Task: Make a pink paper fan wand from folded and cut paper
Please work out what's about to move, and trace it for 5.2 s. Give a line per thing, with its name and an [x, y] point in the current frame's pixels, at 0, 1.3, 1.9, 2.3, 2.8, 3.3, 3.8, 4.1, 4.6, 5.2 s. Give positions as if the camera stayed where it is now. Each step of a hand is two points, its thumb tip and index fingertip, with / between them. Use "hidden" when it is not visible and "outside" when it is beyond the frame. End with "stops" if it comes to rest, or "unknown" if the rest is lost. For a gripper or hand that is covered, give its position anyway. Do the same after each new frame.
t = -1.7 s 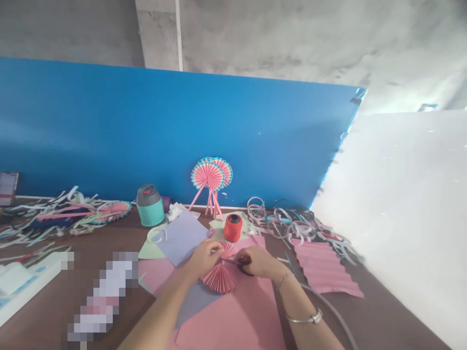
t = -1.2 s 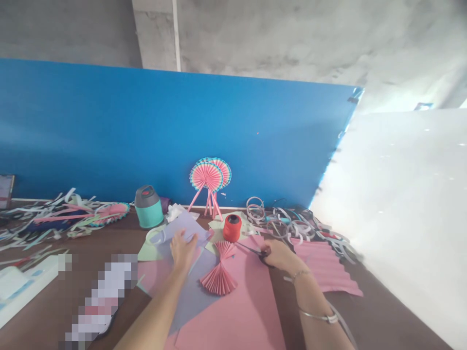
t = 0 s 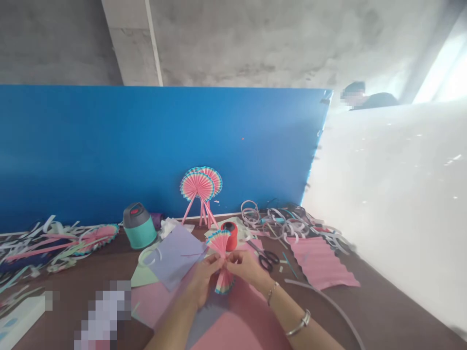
pink pleated paper fan with blue edge: [223, 261] [226, 265] [224, 265] [224, 265] [223, 264] [223, 261] [223, 254] [225, 252] [229, 251] [232, 245]
left hand: [225, 260]/[223, 266] [230, 262]/[224, 271] [228, 261]/[223, 272] [228, 262]/[225, 268] [229, 260]/[224, 267] [226, 260]/[226, 260] [225, 259]/[224, 254] [225, 262]/[225, 256] [212, 247]/[208, 241] [218, 252]/[215, 257]
right hand: [225, 266]/[229, 270] [234, 269]/[233, 267] [232, 271]/[231, 268] [232, 270]/[232, 269] [232, 271]/[231, 271] [232, 263]/[229, 262] [222, 259]/[225, 262] [227, 257]/[230, 260] [230, 254]/[233, 259] [235, 246]/[238, 251]

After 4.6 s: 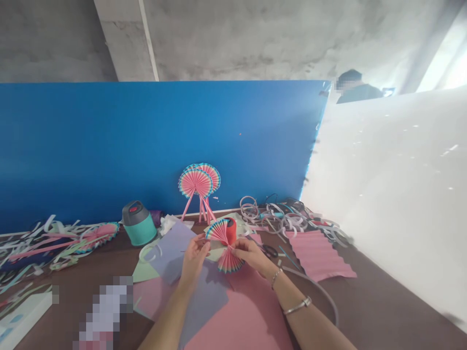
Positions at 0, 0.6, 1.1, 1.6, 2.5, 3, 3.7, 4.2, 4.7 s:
pink pleated paper fan with blue edge: [228, 246] [230, 240] [230, 238] [227, 242] [232, 250] [231, 251] [233, 249] [232, 251] [233, 254]
left hand: [211, 242]/[208, 237] [217, 247]/[214, 252] [220, 250]/[215, 254] unknown
right hand: [228, 249]/[232, 253] [233, 241]/[237, 245] [235, 240]/[236, 244] [232, 245]/[233, 247] [231, 247]/[236, 249] [230, 253]/[236, 248] [233, 247]/[237, 245] [233, 250]/[236, 247] [234, 254]/[236, 251]

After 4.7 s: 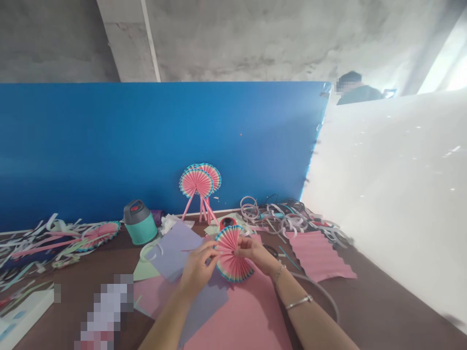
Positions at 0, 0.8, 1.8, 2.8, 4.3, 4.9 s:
pink pleated paper fan with blue edge: [233, 254] [232, 250] [230, 255] [229, 256] [233, 271] [232, 268]
left hand: [218, 255]/[222, 258] [215, 252]/[221, 250] [220, 255]/[221, 259] [220, 256]/[222, 262] [221, 270]/[230, 276] [215, 265]/[226, 270]
right hand: [234, 254]/[236, 251] [233, 254]/[237, 246] [229, 254]/[232, 251] [229, 255]/[232, 250] [246, 231]/[245, 240] [263, 229]/[259, 228]

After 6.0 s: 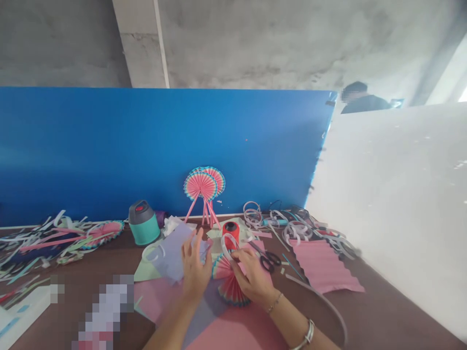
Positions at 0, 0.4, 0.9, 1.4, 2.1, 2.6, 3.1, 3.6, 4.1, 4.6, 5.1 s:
thin white tape roll: [230, 246] [223, 257] [233, 251] [233, 247] [237, 244] [237, 244] [239, 244] [238, 247] [251, 245] [259, 250] [259, 250]
left hand: [207, 248]/[204, 232] [212, 251]/[218, 244] [221, 262]/[230, 247] [220, 257]/[222, 260] [216, 252]/[211, 251] [215, 251]/[210, 251] [215, 253]/[211, 253] [215, 256]/[210, 254] [208, 247]/[206, 246] [219, 255]/[219, 249] [208, 258]/[213, 252]
right hand: [234, 261]/[230, 264] [230, 266]/[228, 269] [230, 261]/[234, 273] [232, 262]/[230, 269] [240, 255]/[235, 261] [242, 256]/[231, 257] [241, 255]/[234, 258] [238, 251]/[233, 260] [256, 254]/[249, 241] [235, 257]/[234, 264] [237, 256]/[235, 261]

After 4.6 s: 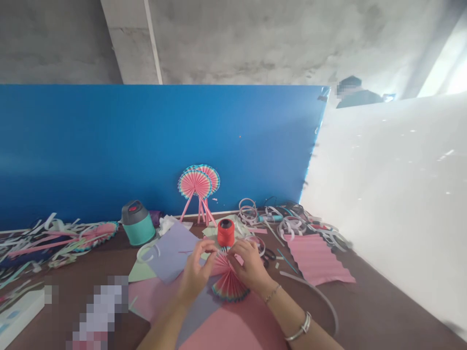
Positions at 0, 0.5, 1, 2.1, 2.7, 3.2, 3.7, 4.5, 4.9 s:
pink pleated paper fan with blue edge: [228, 272] [228, 272] [229, 274] [225, 263] [224, 262] [224, 261] [225, 262] stops
short white tape strip: [222, 251] [227, 248] [221, 262] [220, 256] stops
left hand: [214, 252]/[214, 246] [203, 256]/[208, 250] [210, 267]/[211, 268] [217, 252]/[219, 258] [219, 253]/[219, 257] [219, 253]/[218, 258] [219, 256]/[218, 260] [214, 252]/[215, 256] [215, 255]/[217, 259]
right hand: [230, 254]/[229, 260] [232, 253]/[230, 258] [227, 264]/[225, 269] [223, 261]/[227, 268] [225, 263]/[228, 269] [226, 263]/[227, 270] [227, 263]/[227, 269] [228, 262]/[222, 263] [233, 263]/[226, 265]

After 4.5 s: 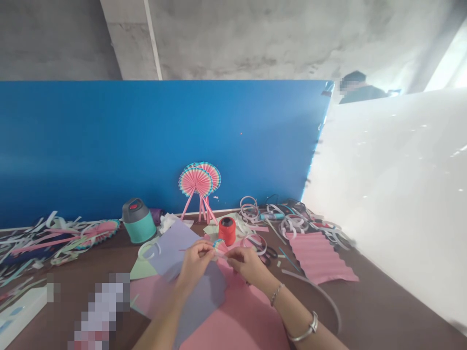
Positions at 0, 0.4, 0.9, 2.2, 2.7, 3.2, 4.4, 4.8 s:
pink pleated paper fan with blue edge: [228, 262] [229, 262] [228, 262] [231, 258] [232, 259] [232, 258] [237, 268] [234, 270]
left hand: [215, 250]/[216, 254] [217, 253]/[218, 257] [215, 250]/[216, 254] [217, 253]/[218, 257] [220, 254]/[222, 260] [219, 253]/[222, 259] [225, 250]/[222, 248] [223, 249]/[222, 255]
right hand: [230, 260]/[224, 261] [234, 261]/[227, 263] [232, 257]/[225, 259] [236, 260]/[231, 241] [236, 259]/[232, 243] [239, 257]/[234, 246] [227, 256]/[231, 265] [222, 258]/[228, 271]

